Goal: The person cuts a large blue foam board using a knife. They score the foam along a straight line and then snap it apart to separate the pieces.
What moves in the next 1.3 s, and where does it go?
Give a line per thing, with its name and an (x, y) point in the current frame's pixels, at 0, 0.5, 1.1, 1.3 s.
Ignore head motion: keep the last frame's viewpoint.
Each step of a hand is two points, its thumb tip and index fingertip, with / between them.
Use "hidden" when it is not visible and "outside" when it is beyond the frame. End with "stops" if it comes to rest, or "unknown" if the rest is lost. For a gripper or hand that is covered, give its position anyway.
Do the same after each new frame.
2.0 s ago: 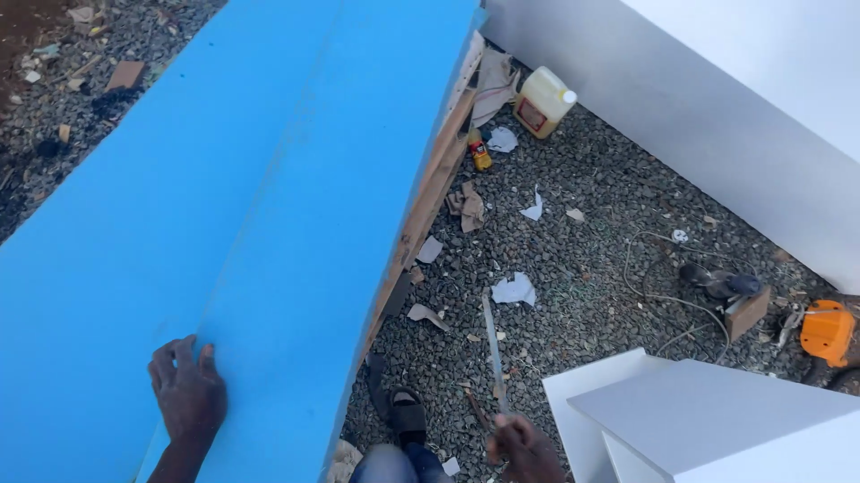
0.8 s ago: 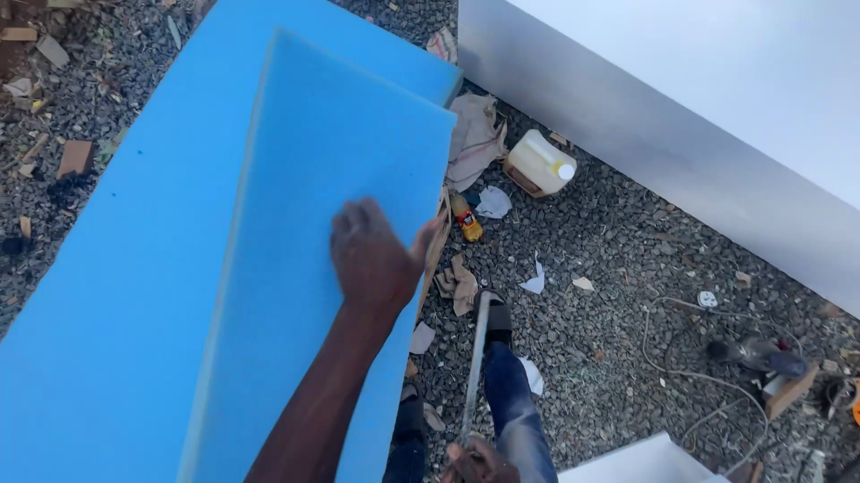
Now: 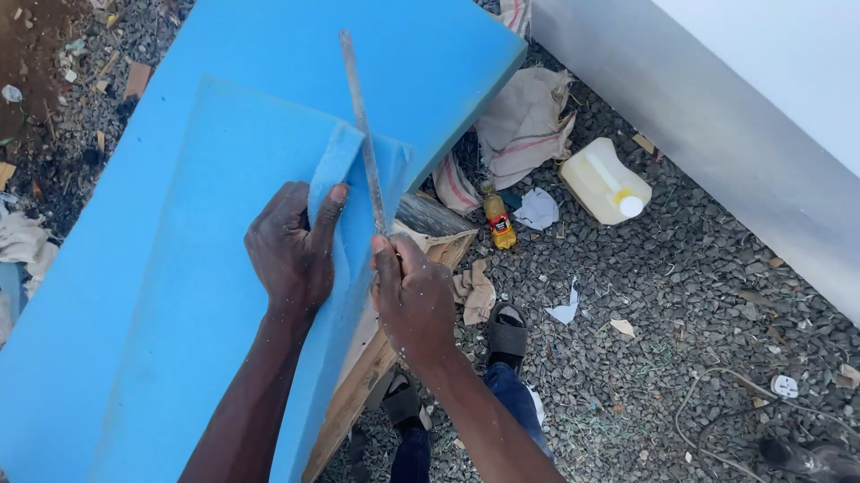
long narrow blue foam slab: (228, 315) (214, 326) (200, 353) (187, 358)
long thin knife: (364, 141) (357, 204) (325, 249) (320, 357)
left hand: (339, 185)/(322, 228) (331, 195)/(295, 239) (297, 184)/(267, 228) (284, 186)/(259, 234)
right hand: (387, 243)/(372, 272) (360, 303)/(356, 326) (319, 316)/(317, 341) (312, 379)/(300, 410)

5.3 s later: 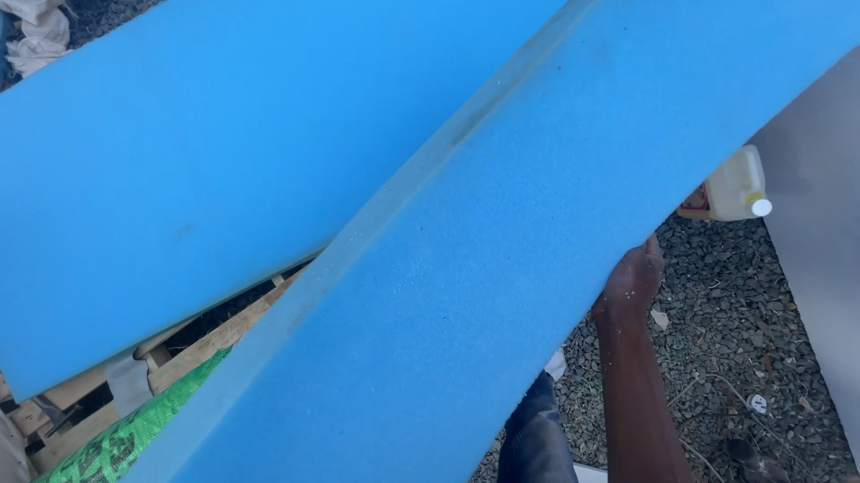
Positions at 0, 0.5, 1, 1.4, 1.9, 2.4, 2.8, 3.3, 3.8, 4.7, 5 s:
long narrow blue foam slab: (497, 255) (446, 224) (430, 235) (466, 231) (529, 178) (532, 184) (527, 183) (518, 205) (488, 227) (379, 298) (355, 316)
long thin knife: hidden hidden hidden hidden (649, 208) (621, 213) (585, 251) (548, 256) (469, 318) (448, 339) (433, 333)
right hand: (643, 232)/(639, 220) (602, 231)/(571, 234) (626, 242)/(599, 248) (631, 234)/(598, 256) (633, 238)/(593, 251) (600, 254)/(563, 263) (579, 267)/(542, 279) (536, 273)/(512, 290) (469, 334)/(451, 321) (437, 359)/(417, 364) (423, 350)/(406, 346)

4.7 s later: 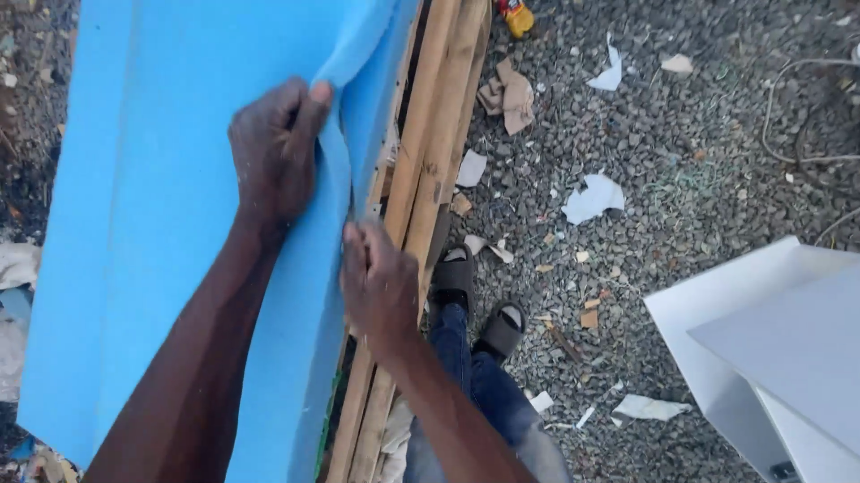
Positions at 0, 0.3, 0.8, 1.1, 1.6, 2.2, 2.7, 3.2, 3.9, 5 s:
long narrow blue foam slab: (222, 215) (223, 251) (210, 324) (203, 342) (196, 382) (175, 411) (179, 437) outside outside outside
long thin knife: (352, 208) (340, 217) (321, 322) (328, 292) (310, 329) outside (292, 463) (272, 476) outside outside
left hand: (321, 87)/(289, 133) (300, 90)/(273, 139) (333, 241)/(273, 259) (310, 297)/(281, 328) (287, 301)/(255, 335) (236, 303)/(216, 344) outside (241, 479)/outside (204, 473)/outside outside
right hand: (351, 234)/(351, 260) (340, 240)/(332, 252) (318, 360)/(311, 375) (336, 318)/(328, 329) (315, 380)/(312, 384) outside outside outside outside outside

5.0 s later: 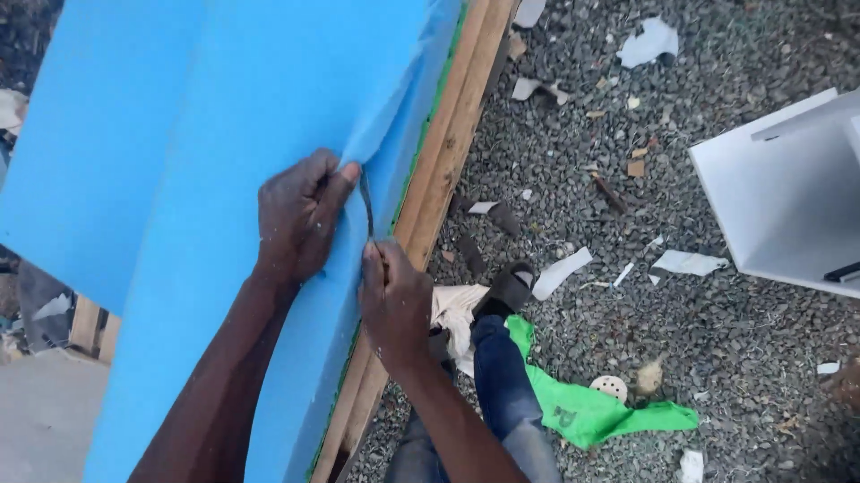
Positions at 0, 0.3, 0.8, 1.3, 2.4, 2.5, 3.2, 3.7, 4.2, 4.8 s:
long narrow blue foam slab: (275, 141) (274, 126) (273, 169) (257, 194) (250, 291) (251, 283) (193, 471) outside outside outside
long thin knife: (367, 204) (350, 292) (321, 365) (326, 377) (309, 426) (298, 473) outside outside outside outside
left hand: (351, 166)/(320, 198) (331, 148)/(302, 184) (324, 172)/(295, 202) (309, 298)/(277, 332) (282, 433)/(259, 461) (275, 432)/(246, 468) (248, 457)/outside outside outside outside
right hand: (371, 248)/(366, 276) (350, 322)/(344, 334) (316, 390)/(311, 404) (318, 395)/(315, 409) (305, 466)/(303, 478) outside outside outside outside outside

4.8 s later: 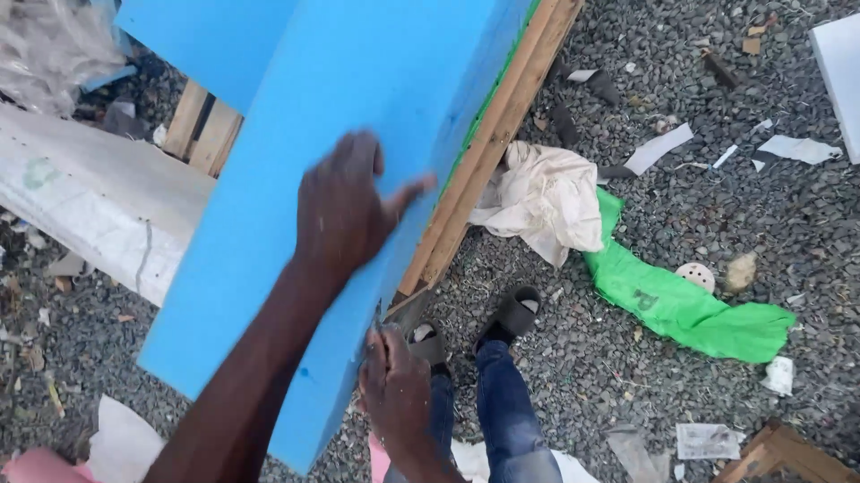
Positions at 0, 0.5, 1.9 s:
long narrow blue foam slab: (370, 87) (369, 105) (343, 143)
long thin knife: (378, 311) (364, 317) (343, 373)
left hand: (435, 182)/(374, 178) (351, 242)/(320, 269) (322, 346)/(320, 316)
right hand: (373, 338)/(361, 348) (356, 361)/(350, 357) (342, 423)/(333, 438)

